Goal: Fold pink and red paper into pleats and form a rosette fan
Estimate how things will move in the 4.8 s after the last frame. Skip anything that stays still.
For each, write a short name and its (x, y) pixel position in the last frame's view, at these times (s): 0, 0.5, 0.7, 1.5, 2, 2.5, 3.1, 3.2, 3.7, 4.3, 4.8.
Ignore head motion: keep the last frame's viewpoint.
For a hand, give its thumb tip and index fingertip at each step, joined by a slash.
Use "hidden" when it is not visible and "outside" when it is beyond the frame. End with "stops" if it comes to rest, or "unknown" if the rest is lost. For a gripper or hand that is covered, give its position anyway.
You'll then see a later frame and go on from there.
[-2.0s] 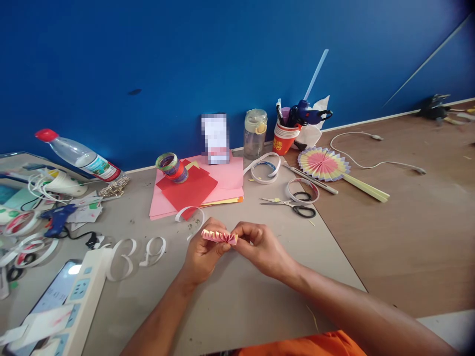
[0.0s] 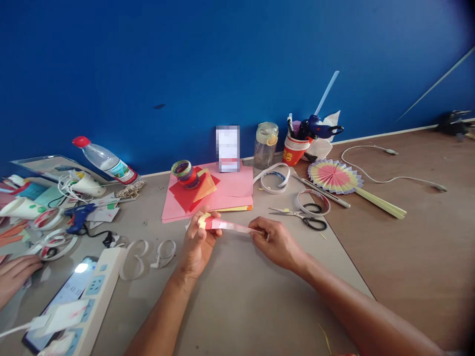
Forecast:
pleated pink, red and yellow paper: (229, 226) (242, 227) (244, 229) (242, 223) (242, 222) (243, 222) (244, 222) (244, 222) (243, 224) (240, 227) (241, 227)
left hand: (206, 227)/(210, 211) (230, 231)/(226, 220) (234, 237)/(234, 237) (231, 239)/(232, 240) (233, 242)/(238, 244) (234, 241)/(237, 246) (241, 240)/(237, 245) stops
right hand: (256, 235)/(249, 235) (268, 219)/(259, 220) (268, 219)/(258, 220) (242, 235)/(237, 238) (244, 237)/(240, 244) stops

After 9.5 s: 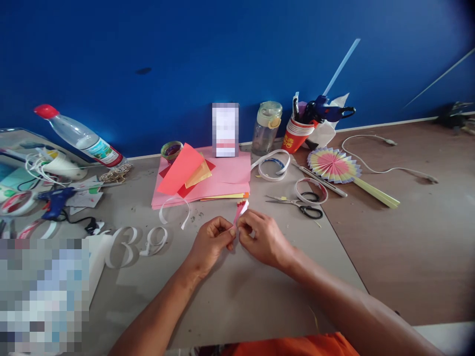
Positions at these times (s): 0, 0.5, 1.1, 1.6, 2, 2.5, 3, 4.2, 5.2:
pleated pink, red and yellow paper: (237, 219) (238, 221) (241, 218) (249, 212) (251, 212) (246, 208) (250, 212) (252, 223) (248, 225)
thin roll of double-sided tape: (311, 191) (311, 191) (311, 191) (311, 191) (311, 191) (311, 191) (311, 191) (314, 189) (316, 183)
long white tape backing strip: hidden (243, 226) (258, 205) (291, 181) (298, 186) (265, 172) stops
left hand: (237, 229)/(232, 236) (239, 229)/(232, 237) (234, 228)/(227, 235) (233, 224)/(225, 233) (231, 226)/(224, 234) (228, 222)/(223, 231) (233, 225)/(226, 233) (236, 229)/(232, 217) (226, 221)/(224, 228)
right hand: (244, 229)/(242, 234) (248, 226)/(248, 230) (268, 203)/(268, 204) (317, 173)/(321, 174) (304, 175)/(310, 176) (268, 196)/(256, 206) (258, 208)/(246, 204) (319, 209)/(313, 197) (329, 195)/(327, 202)

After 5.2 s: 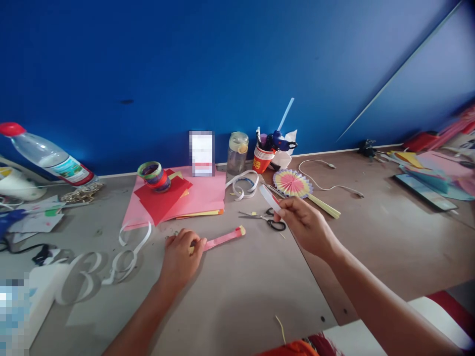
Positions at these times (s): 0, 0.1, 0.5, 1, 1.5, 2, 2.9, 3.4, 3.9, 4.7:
pleated pink, red and yellow paper: (219, 240) (218, 240) (217, 242) (217, 256) stops
thin roll of double-sided tape: (273, 201) (264, 203) (254, 207) (243, 214) (225, 255) (223, 255) (224, 219) (219, 227) (234, 217) (237, 216)
left hand: (201, 238)/(198, 246) (201, 238)/(199, 245) (202, 237)/(200, 245) (198, 238)/(198, 236) (204, 250)/(212, 243) (208, 254)/(214, 241) (212, 264)/(212, 231) (200, 247)/(200, 250) (193, 241)/(194, 244) (201, 246)/(202, 249)
right hand: (281, 211)/(281, 217) (278, 215)/(277, 221) (270, 216)/(268, 222) (260, 223)/(258, 228) (238, 252)/(241, 262) (238, 250)/(243, 260) (224, 236)/(221, 240) (213, 241)/(218, 242) (244, 234)/(239, 239) (243, 235)/(236, 239)

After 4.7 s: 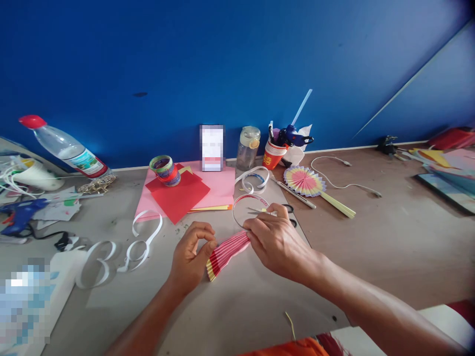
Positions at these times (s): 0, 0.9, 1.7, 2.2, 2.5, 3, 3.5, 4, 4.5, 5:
pleated pink, red and yellow paper: (231, 249) (231, 249) (231, 249) (231, 249) (231, 249) (229, 253) (229, 262) (232, 267) (229, 257) (231, 270)
thin roll of double-sided tape: (251, 211) (246, 221) (240, 226) (332, 185) (296, 211) stops
short piece of white tape: hidden hidden hidden (208, 218) (225, 289) (225, 303) (222, 308) (216, 295) (222, 301) (218, 286)
left hand: (213, 240)/(214, 242) (216, 244)/(217, 247) (225, 246)/(226, 254) (190, 229)/(195, 226) (209, 306)/(214, 310) (219, 313)/(218, 318) (210, 317)/(213, 328) (208, 307)/(209, 310) (214, 313)/(215, 318) (212, 296)/(211, 300)
right hand: (256, 230)/(248, 234) (245, 238)/(242, 247) (249, 244)/(241, 249) (327, 203)/(322, 198) (297, 224)/(289, 217) (241, 262)/(222, 238) (237, 268)/(220, 251) (237, 271)/(220, 244) (233, 268)/(220, 274) (238, 294)/(223, 279)

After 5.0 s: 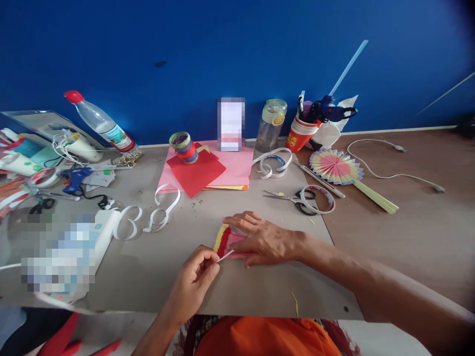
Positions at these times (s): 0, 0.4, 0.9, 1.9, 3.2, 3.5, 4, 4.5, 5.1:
pleated pink, red and yellow paper: (239, 243) (236, 240) (240, 247) (241, 244) (248, 203) stops
short piece of white tape: (226, 255) (225, 257) (224, 256) (229, 276) (231, 225) (233, 224) (233, 224) (237, 217) (239, 215)
left hand: (220, 263)/(218, 266) (217, 266)/(218, 269) (215, 263)/(216, 265) (218, 285)/(218, 290) (222, 228)/(226, 228) (224, 220)/(227, 221) (226, 219)/(226, 221) (229, 216)/(229, 218) (228, 213)/(227, 216)
right hand: (244, 266)/(231, 251) (243, 252)/(228, 255) (243, 267)/(224, 247) (277, 264)/(262, 254) (241, 224)/(241, 230) (242, 224)/(241, 230) (244, 226)/(241, 230) (243, 219)/(244, 226) (252, 216)/(249, 218)

